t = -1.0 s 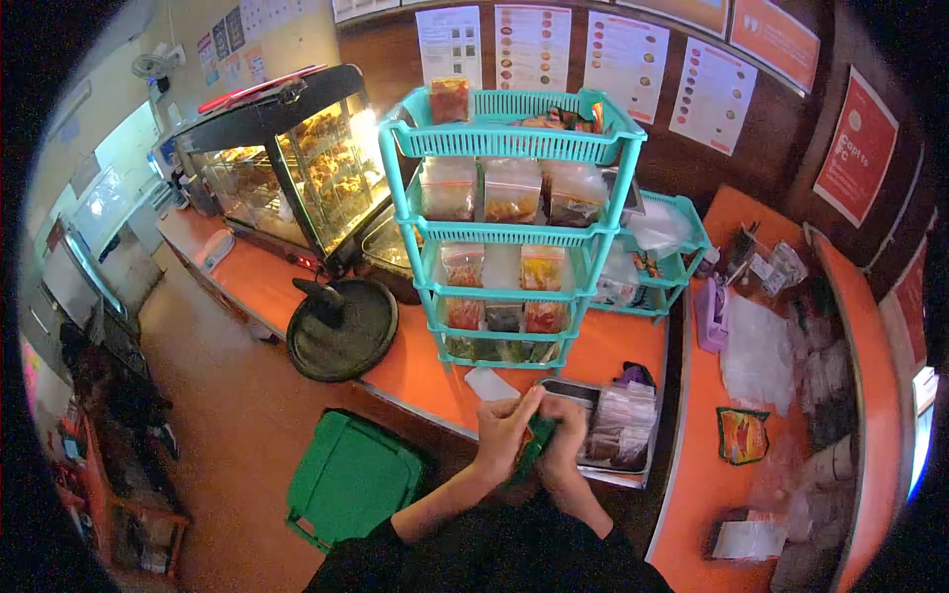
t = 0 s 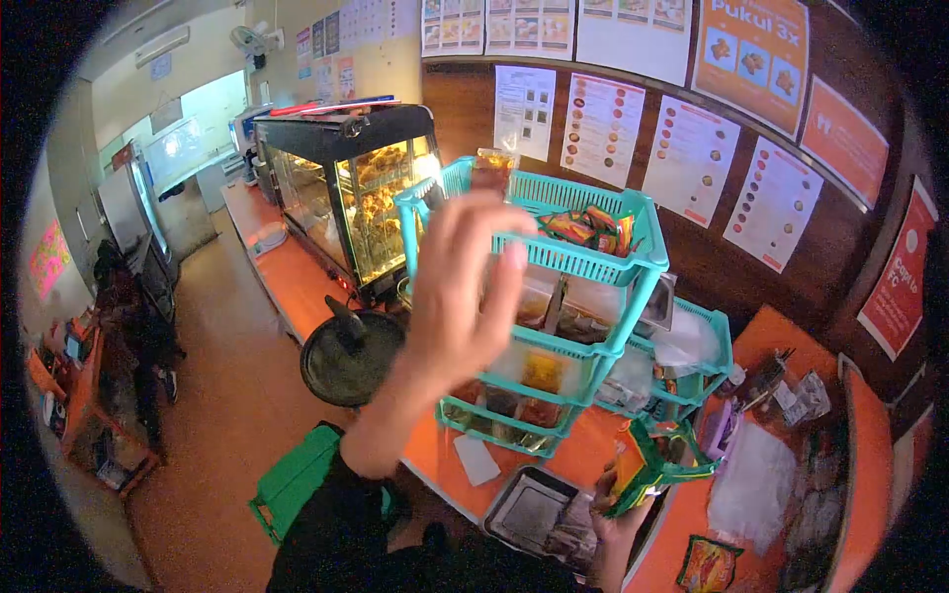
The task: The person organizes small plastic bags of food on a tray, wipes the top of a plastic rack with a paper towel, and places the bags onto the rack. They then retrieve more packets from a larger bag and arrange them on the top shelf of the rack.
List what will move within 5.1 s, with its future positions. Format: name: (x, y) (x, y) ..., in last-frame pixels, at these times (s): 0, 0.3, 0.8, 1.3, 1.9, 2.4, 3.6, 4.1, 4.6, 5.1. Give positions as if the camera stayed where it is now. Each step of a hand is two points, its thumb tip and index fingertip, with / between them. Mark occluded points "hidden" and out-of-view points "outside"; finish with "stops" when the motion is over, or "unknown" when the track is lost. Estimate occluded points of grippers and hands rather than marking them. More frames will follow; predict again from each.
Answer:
large green and yellow bag: (652, 463) (665, 460) (677, 460) (778, 326) (600, 197) (621, 176) (667, 161) (746, 213) (748, 240) (799, 267)
small clear bag of dark food: hidden (486, 219) (467, 181) (474, 161) (476, 196) hidden (478, 206) (500, 208) (458, 196) (445, 192)
left hand: (520, 248)/(519, 232) (485, 230)/(457, 200) (470, 176)/(476, 155) (467, 147)/(483, 141) (461, 182)/(480, 176) (491, 216)/(505, 195) (521, 211)/(532, 209) (600, 241)/(617, 235) (545, 207)/(518, 196) (487, 204)/(495, 191)
right hand: (664, 480)/(627, 457) (679, 479)/(656, 460) (683, 480)/(669, 464) (785, 347)/(775, 329) (596, 178)/(627, 178) (623, 123)/(635, 112) (679, 110)/(696, 105) (763, 155)/(771, 163) (769, 182)/(777, 185) (876, 218)/(872, 191)

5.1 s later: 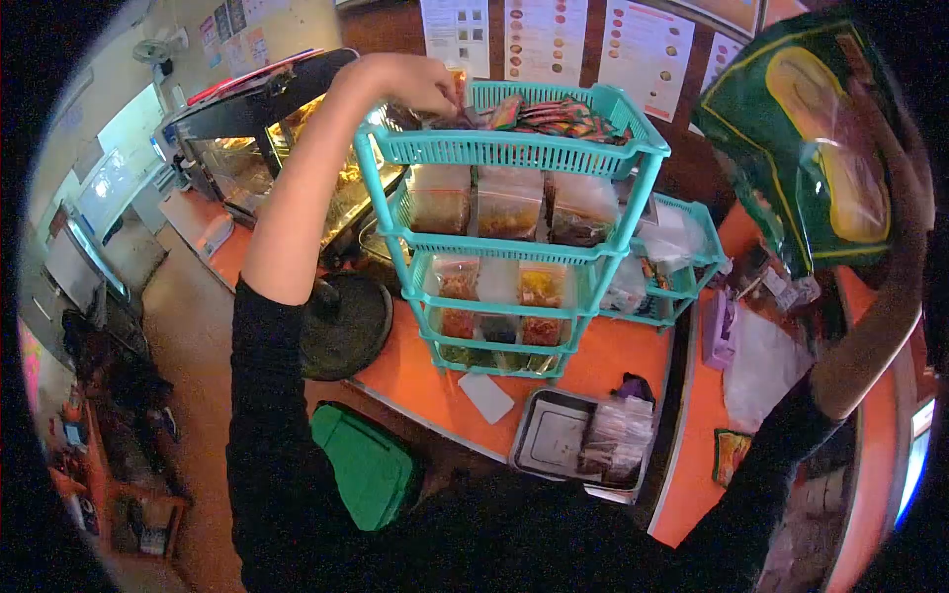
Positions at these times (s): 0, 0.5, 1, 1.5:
large green and yellow bag: (801, 148) (801, 235) (774, 235) (776, 226)
left hand: (449, 118)/(453, 104) (458, 99)/(439, 93) (401, 114)/(398, 92) (422, 109)/(419, 113)
right hand: (873, 109)/(861, 85) (864, 221)/(873, 186) (852, 200)/(859, 183) (847, 193)/(855, 179)

